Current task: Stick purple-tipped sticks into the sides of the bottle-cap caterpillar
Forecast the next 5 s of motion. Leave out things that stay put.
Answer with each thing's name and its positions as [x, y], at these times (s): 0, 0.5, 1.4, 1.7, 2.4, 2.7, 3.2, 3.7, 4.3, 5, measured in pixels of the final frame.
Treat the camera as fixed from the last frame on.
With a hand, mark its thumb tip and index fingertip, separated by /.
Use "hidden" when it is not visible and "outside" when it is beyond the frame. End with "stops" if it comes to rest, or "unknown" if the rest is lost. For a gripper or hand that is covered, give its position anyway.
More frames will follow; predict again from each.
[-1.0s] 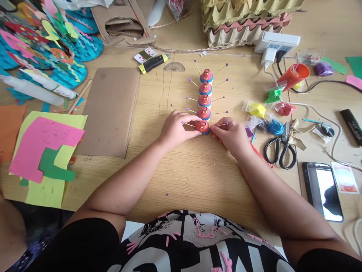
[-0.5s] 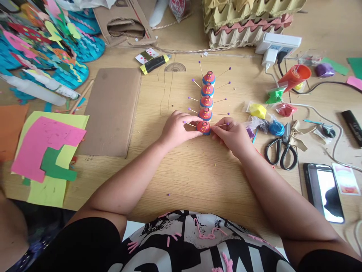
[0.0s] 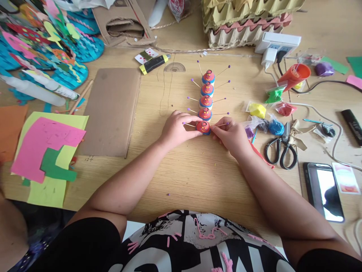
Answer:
red and blue bottle-cap caterpillar: [206, 102] [206, 103] [206, 103] [206, 102] [206, 102] [206, 102] [197, 99] [182, 85] [173, 72] [170, 71]
left hand: [203, 132]/[203, 122] [203, 133]/[203, 122] [202, 133]/[203, 122] [202, 134]/[201, 120] [198, 133]/[181, 113] [209, 170]/[198, 153] [224, 200]/[218, 184] [223, 198]/[214, 180] [222, 194]/[211, 178] [222, 192]/[211, 177]
right hand: [208, 126]/[215, 129] [209, 126]/[214, 129] [208, 127]/[215, 125] [209, 130]/[219, 123] [212, 136]/[215, 123] [203, 130]/[204, 123] [197, 128]/[197, 122] [181, 114]/[183, 107] [170, 99]/[170, 91] [169, 98]/[168, 89]

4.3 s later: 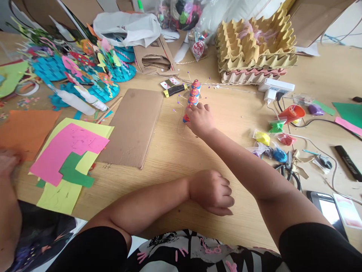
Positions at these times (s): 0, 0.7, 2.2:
left hand: [235, 215]/[222, 198] [234, 213]/[222, 197] [188, 133]/[187, 126]
right hand: [187, 120]/[188, 114] [186, 119]/[186, 112] [241, 156]/[236, 152]

